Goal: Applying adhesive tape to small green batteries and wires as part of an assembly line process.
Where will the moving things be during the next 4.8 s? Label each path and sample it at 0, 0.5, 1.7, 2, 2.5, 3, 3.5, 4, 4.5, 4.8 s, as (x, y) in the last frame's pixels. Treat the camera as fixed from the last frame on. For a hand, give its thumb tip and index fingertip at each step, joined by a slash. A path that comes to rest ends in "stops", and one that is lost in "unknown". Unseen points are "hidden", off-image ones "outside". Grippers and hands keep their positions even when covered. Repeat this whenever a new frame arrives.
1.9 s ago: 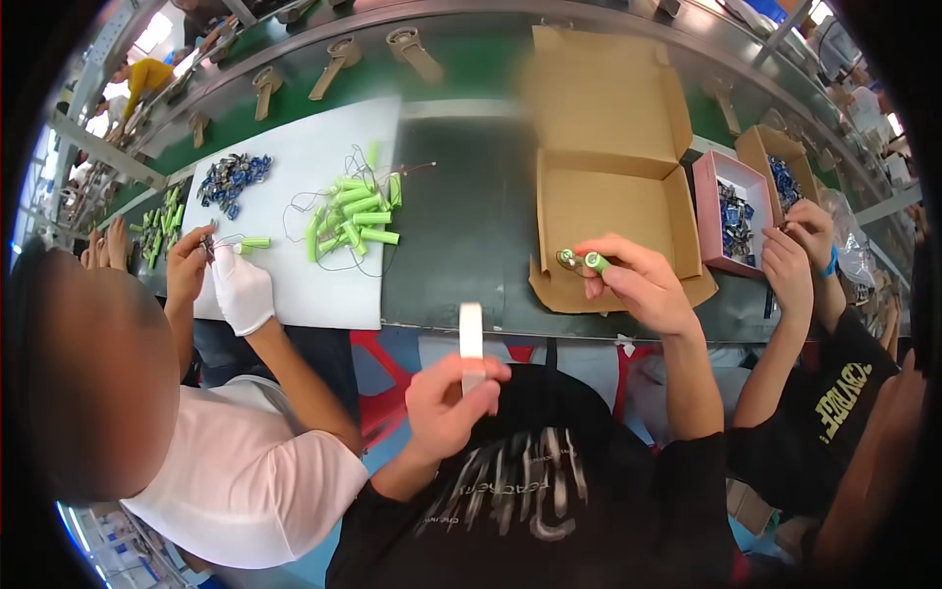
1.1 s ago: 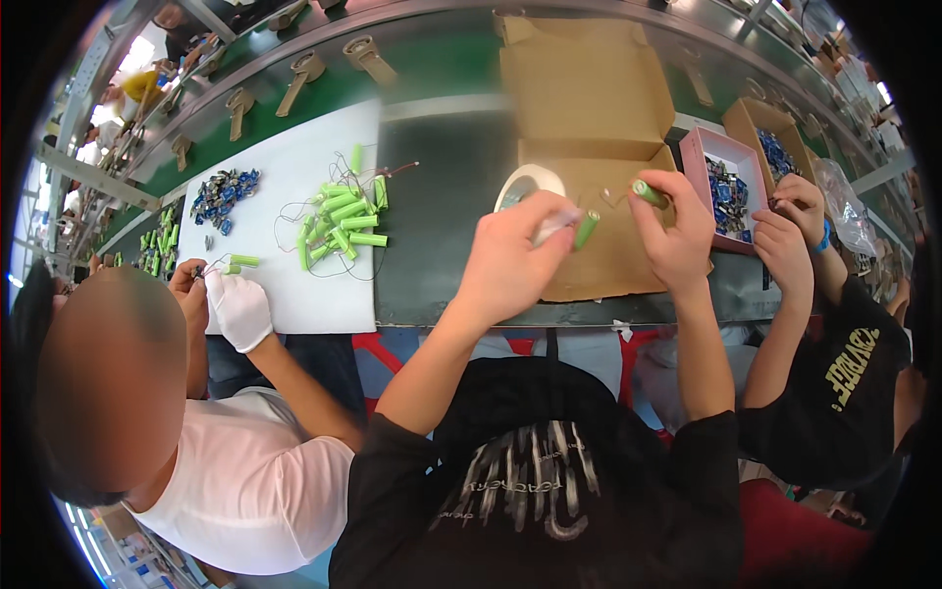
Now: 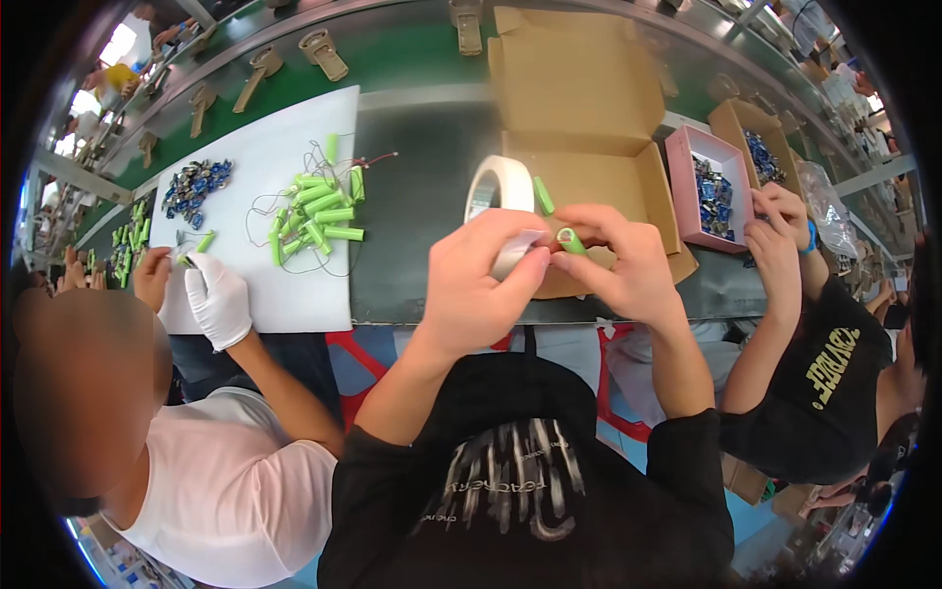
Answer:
white tape roll: (499, 209) (487, 347) (478, 356) (479, 368) (472, 365) (466, 364) (479, 366) (477, 362) (502, 367) (498, 369)
green battery with wires: (570, 240) (607, 297) (619, 333) (622, 344) (605, 339) (591, 334) (578, 330) (546, 334) (553, 363) (570, 370)
left hand: (537, 258)/(539, 233) (487, 366)/(505, 345) (485, 378)/(495, 356) (478, 382)/(495, 359) (477, 392)/(486, 367) (468, 386)/(475, 362) (484, 381)/(495, 355) (509, 409)/(510, 384) (515, 385)/(529, 365) (517, 375)/(530, 376)
right hand: (561, 254)/(566, 218) (573, 301)/(587, 269) unknown

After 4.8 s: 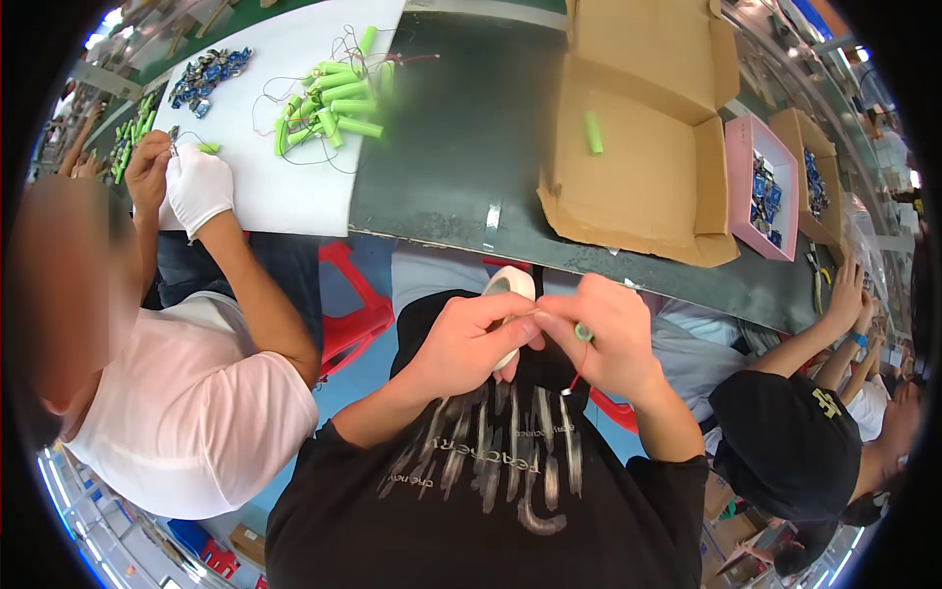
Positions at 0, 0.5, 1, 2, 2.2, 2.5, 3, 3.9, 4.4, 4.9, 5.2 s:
white tape roll: (508, 312) (510, 319) (482, 305) (465, 283) (473, 284) (455, 269) (527, 312) (495, 292) (484, 294) (471, 291) (461, 308)
green battery with wires: (584, 331) (567, 326) (552, 321) (410, 155) stops
green battery with wires: (593, 133) (593, 133) (593, 133) (593, 129) (593, 129) (594, 213) (616, 239) (536, 301) (544, 301) (544, 303) (593, 292)
left hand: (529, 323)/(542, 327) (514, 327)/(510, 350) (529, 329)/(520, 334) (488, 305)/(495, 300) (485, 308)/(496, 304) (493, 304)/(490, 269) (528, 370)/(547, 340) (510, 308)/(516, 325) (520, 315)/(515, 325) (516, 319)/(505, 325) (507, 315)/(497, 321)
right hand: (544, 323)/(548, 295) (529, 355)/(513, 282) (531, 313)/(536, 293) (535, 57)/(527, 51) (598, 130)/(610, 127) (589, 216)/(595, 177) (608, 254)/(614, 217) (511, 340)/(502, 265) (513, 322)/(499, 264) (518, 300)/(509, 269) (622, 282)/(566, 257)

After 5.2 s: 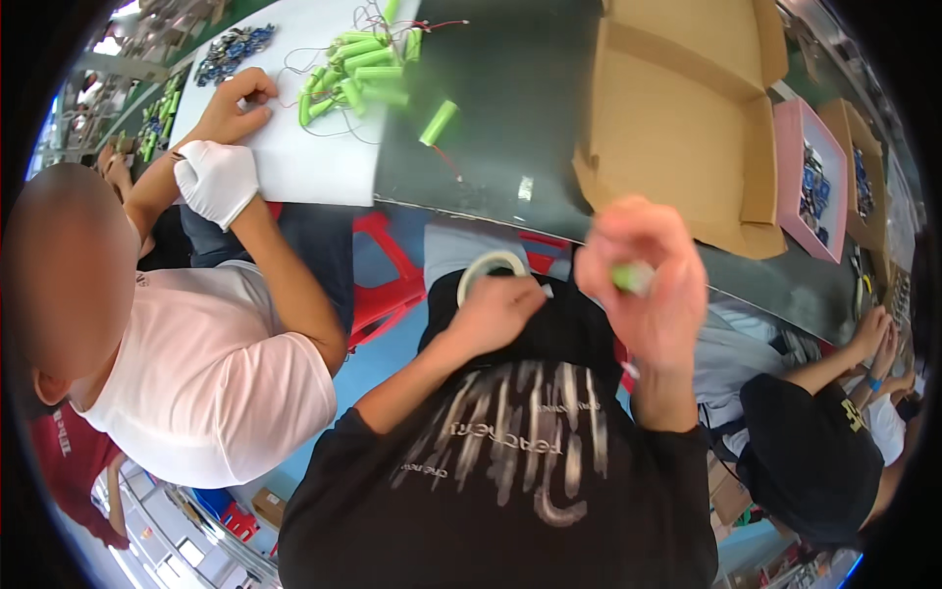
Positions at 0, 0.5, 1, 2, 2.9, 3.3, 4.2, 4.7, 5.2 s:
white tape roll: (493, 284) (483, 271) (477, 273) (468, 156) (464, 95) (548, 96) (730, 449) (638, 421) (633, 408)
green battery with wires: (630, 277) (541, 200) hidden hidden hidden hidden hidden hidden hidden
empty cardboard box: (680, 125) (680, 125) (680, 125) (674, 109) (661, 111) (694, 164) (681, 410) (410, 404) (442, 407)
left hand: (541, 294)/(531, 300) (526, 281)/(524, 288) (518, 281)/(517, 289) (530, 191)/(529, 178) (462, 64)/(477, 64) (609, 124)/(607, 116) (714, 467)/(715, 472) (612, 424)/(614, 420) (616, 407)/(614, 407)
right hand: (663, 269)/(603, 237) (547, 185)/(531, 166) (463, 119)/(443, 113) (758, 109)/(763, 97) (744, 101)/(741, 96) (697, 156)/(751, 111) (581, 434)/(610, 429) (405, 387)/(407, 382) (515, 423)/(516, 422)

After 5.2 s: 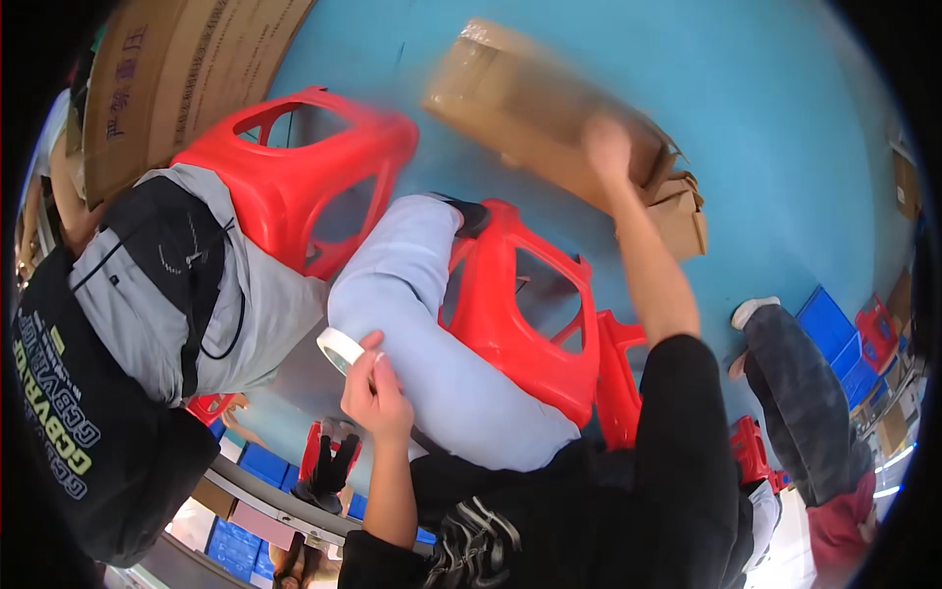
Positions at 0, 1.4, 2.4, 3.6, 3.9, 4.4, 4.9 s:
white tape roll: (346, 355) (344, 352) hidden (421, 585) outside (428, 587) outside
cardboard box full of green batteries: hidden (619, 115) (353, 567) (356, 524) (368, 552) (372, 566) (372, 573)
left hand: (374, 359)/(377, 350) (385, 354)/(383, 343) (371, 438)/(374, 428) (402, 588)/(400, 581) outside (416, 586)/(415, 580) (419, 588)/(415, 585)
right hand: (592, 136)/(589, 129) (640, 122)/(656, 105) (342, 577)/(337, 551) (321, 542)/(313, 532) (355, 548)/(333, 540) (324, 549)/(319, 535) (355, 555)/(320, 549)

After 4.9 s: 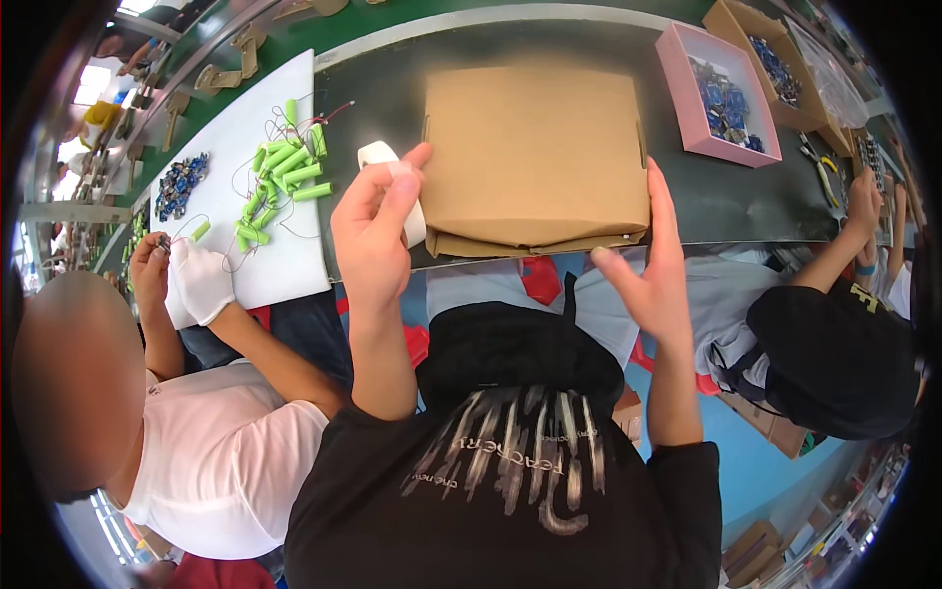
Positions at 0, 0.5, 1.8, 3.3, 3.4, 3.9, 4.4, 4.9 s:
white tape roll: (391, 191) (397, 165) (479, 269) (462, 166) (476, 195) (533, 292) (438, 224) (399, 176)
cardboard box full of green batteries: (534, 159) (526, 128) (509, 133) (556, 152) (560, 166) (578, 195) (567, 49) (525, 84)
left hand: (406, 178)/(416, 171) (418, 139)/(430, 138) (548, 275)/(540, 265) (559, 186)/(525, 190) (566, 222)/(539, 219) (595, 342)/(585, 332) (458, 214)/(476, 213) (441, 163)/(443, 157)
right hand: (608, 247)/(650, 174) (566, 187)/(561, 105) (554, 162)/(510, 117) (594, 244)/(559, 240) (602, 247)/(566, 237) (604, 255)/(592, 228) (621, 120)/(644, 65) (578, 167)/(607, 91)

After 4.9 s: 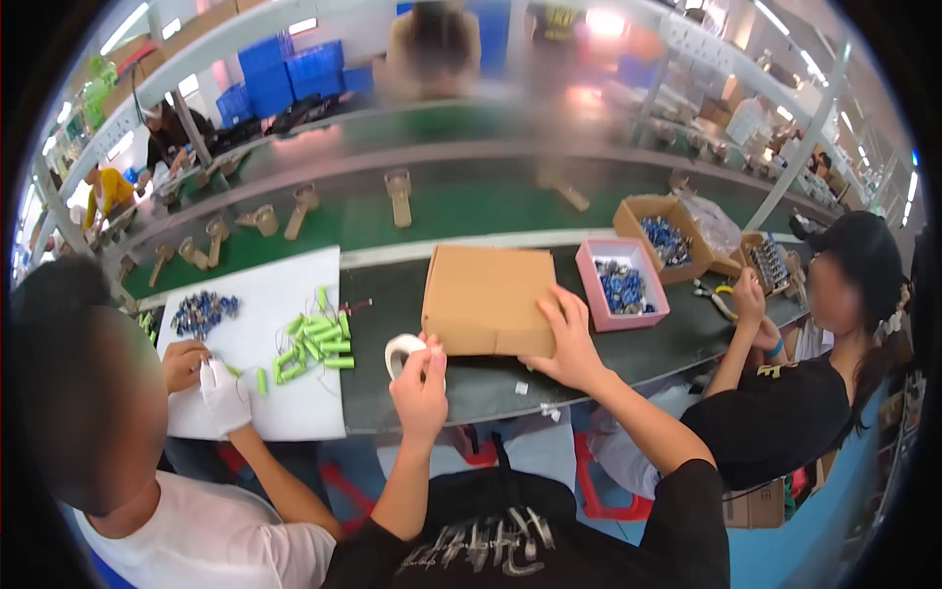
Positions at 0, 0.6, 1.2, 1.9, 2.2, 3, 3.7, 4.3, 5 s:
white tape roll: (406, 361) (411, 388) (409, 380) (404, 394) (434, 413) (460, 413) (483, 462) (484, 449) (480, 441)
cardboard box full of green batteries: (490, 302) (492, 316) (487, 330) (489, 315) stops
green battery with wires: hidden hidden (538, 366) (539, 364) (562, 302) (553, 208) (536, 454) (531, 450) (515, 452)
left hand: (436, 354)/(436, 351) (423, 377)/(432, 378) (415, 376)/(420, 372) (402, 397)/(409, 386) (438, 423)/(445, 413) (483, 431)/(493, 423) (505, 460)/(511, 466) (485, 451)/(494, 454) (497, 455)/(506, 448)
right hand: (524, 356)/(540, 301) (540, 351)/(549, 294) (501, 181)/(517, 180) (533, 370)/(545, 363) (555, 314)/(558, 302) (546, 225)/(540, 218) (512, 454)/(514, 453) (521, 464)/(515, 432) (506, 460)/(510, 438)

